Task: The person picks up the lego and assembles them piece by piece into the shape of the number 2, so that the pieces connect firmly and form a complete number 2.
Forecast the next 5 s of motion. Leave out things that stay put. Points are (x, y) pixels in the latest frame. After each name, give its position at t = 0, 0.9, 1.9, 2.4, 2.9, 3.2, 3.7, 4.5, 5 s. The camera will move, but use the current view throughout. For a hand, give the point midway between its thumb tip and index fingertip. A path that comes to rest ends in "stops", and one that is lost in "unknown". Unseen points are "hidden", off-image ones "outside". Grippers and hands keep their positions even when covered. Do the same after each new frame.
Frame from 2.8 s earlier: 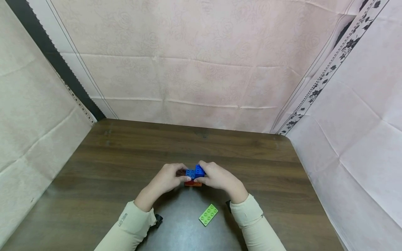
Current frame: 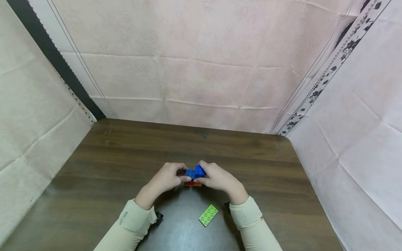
lime green flat brick: (209, 215) (209, 215) (208, 215) (206, 209) (206, 207) (206, 205) (204, 195) (201, 184) (202, 171)
right hand: (195, 177) (195, 175) (201, 208) (201, 210) (203, 210) (205, 207) (203, 196) (200, 186) (202, 175)

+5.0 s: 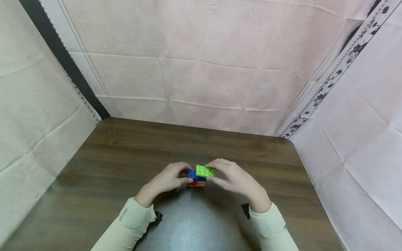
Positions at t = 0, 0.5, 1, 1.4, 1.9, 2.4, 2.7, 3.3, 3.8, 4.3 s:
right hand: (205, 175) (204, 169) (200, 170) stops

